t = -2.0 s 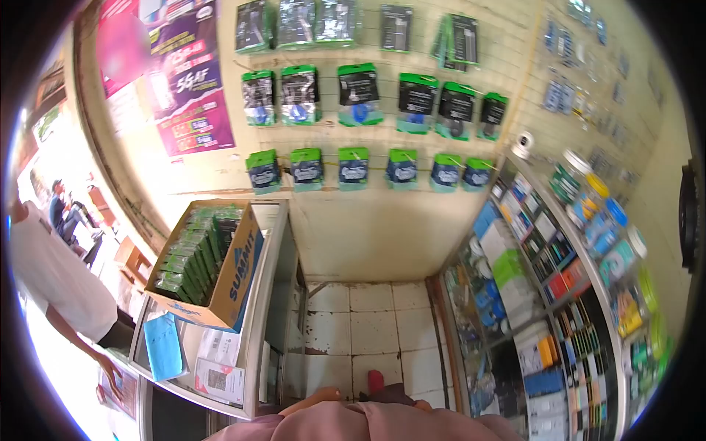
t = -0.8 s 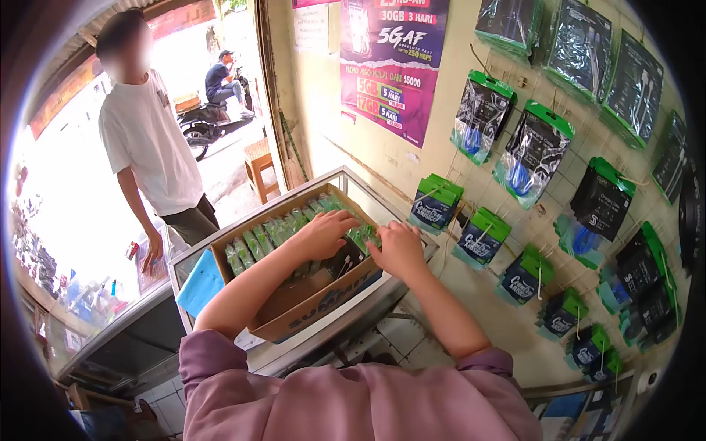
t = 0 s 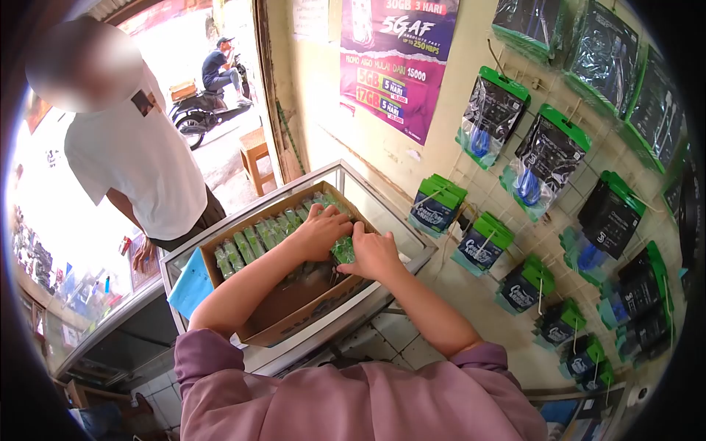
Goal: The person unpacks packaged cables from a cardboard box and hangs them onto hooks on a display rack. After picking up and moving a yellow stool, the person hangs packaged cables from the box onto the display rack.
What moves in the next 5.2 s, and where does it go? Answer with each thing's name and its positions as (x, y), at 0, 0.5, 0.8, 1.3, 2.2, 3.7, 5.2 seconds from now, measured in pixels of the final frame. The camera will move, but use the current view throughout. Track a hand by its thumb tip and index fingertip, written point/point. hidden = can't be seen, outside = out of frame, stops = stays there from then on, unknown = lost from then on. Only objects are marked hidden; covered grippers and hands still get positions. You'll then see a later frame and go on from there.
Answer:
bundle of black and green cable packs with a blue side: (344, 252) (356, 218) (446, 247) (575, 392) hidden hidden hidden
left hand: (327, 258)/(349, 230) (342, 233)/(349, 190) (454, 294)/(476, 218) (597, 419)/(627, 378) unknown
right hand: (342, 270)/(360, 238) (363, 238)/(392, 182) (441, 302)/(515, 235) (558, 420)/(590, 392) unknown

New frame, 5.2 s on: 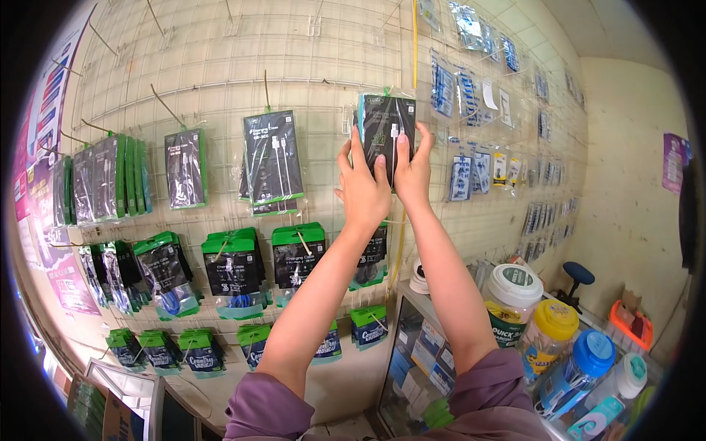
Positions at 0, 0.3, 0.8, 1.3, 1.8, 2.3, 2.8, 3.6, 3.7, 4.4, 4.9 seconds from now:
bundle of black and green cable packs with a blue side: (387, 137) (387, 141) (381, 140) (360, 146) (355, 145) (340, 153) stops
left hand: (379, 159)/(351, 131) (376, 165)/(350, 137) (381, 165)/(360, 136) (349, 165)/(333, 141) (349, 175)/(332, 146) (356, 317)/(342, 283) outside/(129, 438) unknown
right hand: (404, 136)/(415, 124) (405, 143)/(418, 127) (391, 123)/(401, 99) (362, 158)/(375, 123) (357, 172)/(364, 129) (388, 282)/(394, 254) outside/(125, 428) unknown

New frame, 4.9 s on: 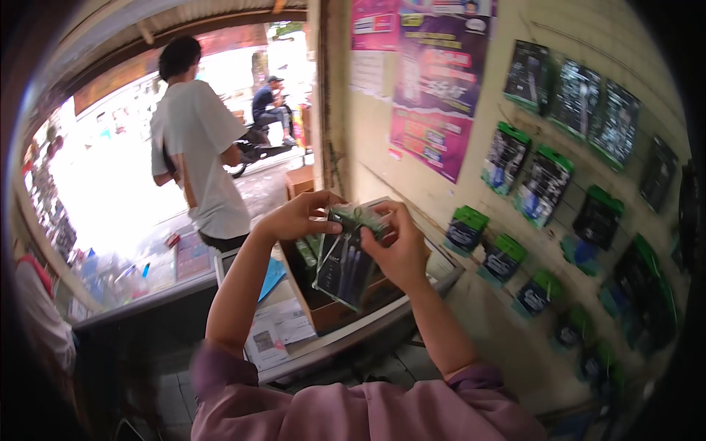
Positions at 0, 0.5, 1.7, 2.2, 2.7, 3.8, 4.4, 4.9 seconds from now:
black charging cable pack: (349, 256) (567, 289) hidden hidden hidden hidden hidden hidden
black charging cable pack: hidden hidden hidden hidden hidden (305, 273) (299, 255) (371, 244)
left hand: (340, 235)/(345, 208) (557, 302)/(564, 273) unknown
right hand: (362, 231)/(377, 211) (566, 303)/(582, 292) unknown

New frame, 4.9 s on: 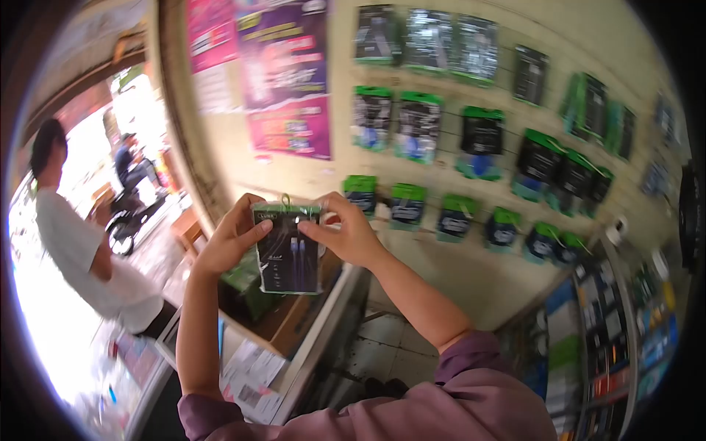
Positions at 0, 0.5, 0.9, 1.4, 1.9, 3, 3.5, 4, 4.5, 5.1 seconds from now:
black charging cable pack: (289, 248) (621, 233) (651, 217) (661, 159) (650, 147) (631, 137) stops
black charging cable pack: hidden hidden hidden hidden hidden hidden (278, 325) (227, 287) (226, 296) (377, 226)
left hand: (271, 226)/(271, 206) (590, 244)/(595, 195) (637, 227)/(638, 194) (649, 172)/(655, 146) (643, 161)/(645, 134) (576, 276)/(572, 259) (353, 357)/(351, 345) (218, 288)/(223, 272) (218, 298)/(220, 288) (384, 197)/(370, 183)
right hand: (301, 227)/(307, 211) (632, 215)/(622, 217) (645, 241)/(654, 225) (662, 182)/(666, 171) (654, 168)/(656, 158) (583, 241)/(581, 237) (417, 314)/(416, 305) (238, 292)/(242, 283) (239, 307)/(249, 298) (378, 239)/(383, 221)

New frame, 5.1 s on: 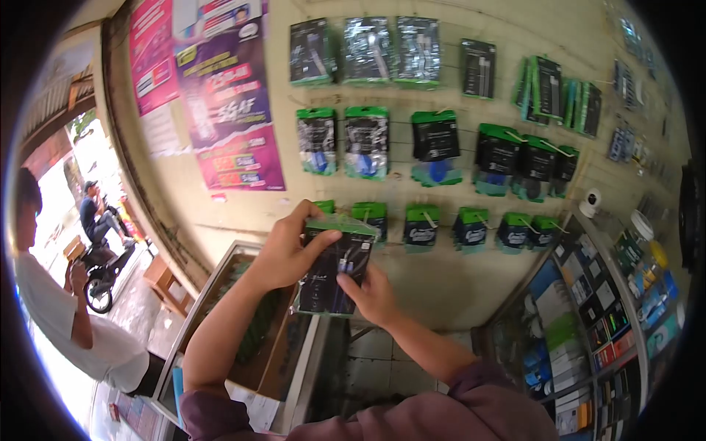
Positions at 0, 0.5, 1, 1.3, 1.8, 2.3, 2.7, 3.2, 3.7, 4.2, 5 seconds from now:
black charging cable pack: (333, 268) (510, 164) (514, 59) (502, 45) (486, 62) (479, 68) stops
black charging cable pack: hidden hidden hidden hidden hidden hidden hidden (225, 338) (213, 331) (217, 340) (492, 164)
left hand: (335, 234)/(319, 221) (513, 177)/(496, 144) (518, 89)/(498, 48) (507, 71)/(487, 33) (488, 81)/(469, 49) (499, 131)/(492, 115) (477, 283)/(474, 269) (247, 378)/(247, 369) (202, 334)/(206, 315) (208, 343)/(203, 331) (488, 193)/(467, 137)
right hand: (339, 277)/(341, 256) (506, 196)/(504, 189) (528, 84)/(519, 89) (517, 66)/(509, 73) (499, 75)/(497, 90) (515, 107)/(521, 104) (505, 224)/(498, 209) (316, 354)/(312, 342) (216, 334)/(220, 321) (227, 345)/(237, 332) (504, 190)/(499, 186)

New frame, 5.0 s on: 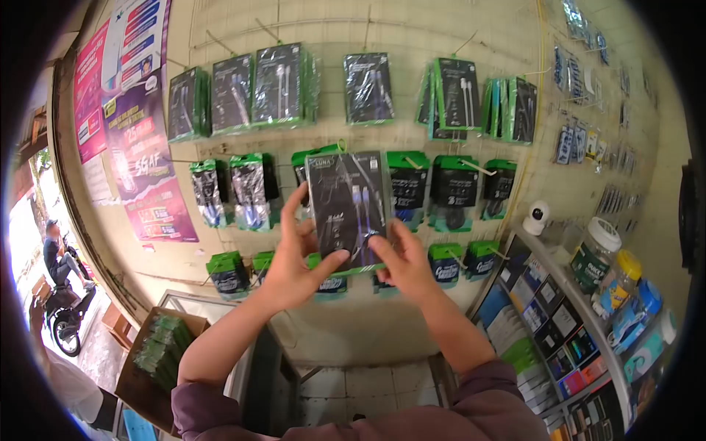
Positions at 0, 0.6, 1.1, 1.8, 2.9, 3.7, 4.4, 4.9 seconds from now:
black charging cable pack: (349, 212) (387, 62) (380, 52) (370, 82) stops
black charging cable pack: hidden hidden hidden hidden (116, 364) (132, 374) (137, 335) (328, 192)
left hand: (338, 252)/(301, 186) (385, 105)/(348, 51) (376, 87)/(343, 44) (369, 114)/(341, 78) (151, 396)/(158, 384) (132, 372)/(134, 357) (141, 326)/(132, 310) (323, 192)/(299, 162)
right hand: (368, 242)/(370, 235) (415, 90)/(408, 100) (403, 72)/(399, 84) (384, 100)/(399, 92) (185, 387)/(191, 372) (147, 381)/(144, 371) (167, 346)/(171, 323) (355, 225)/(349, 216)

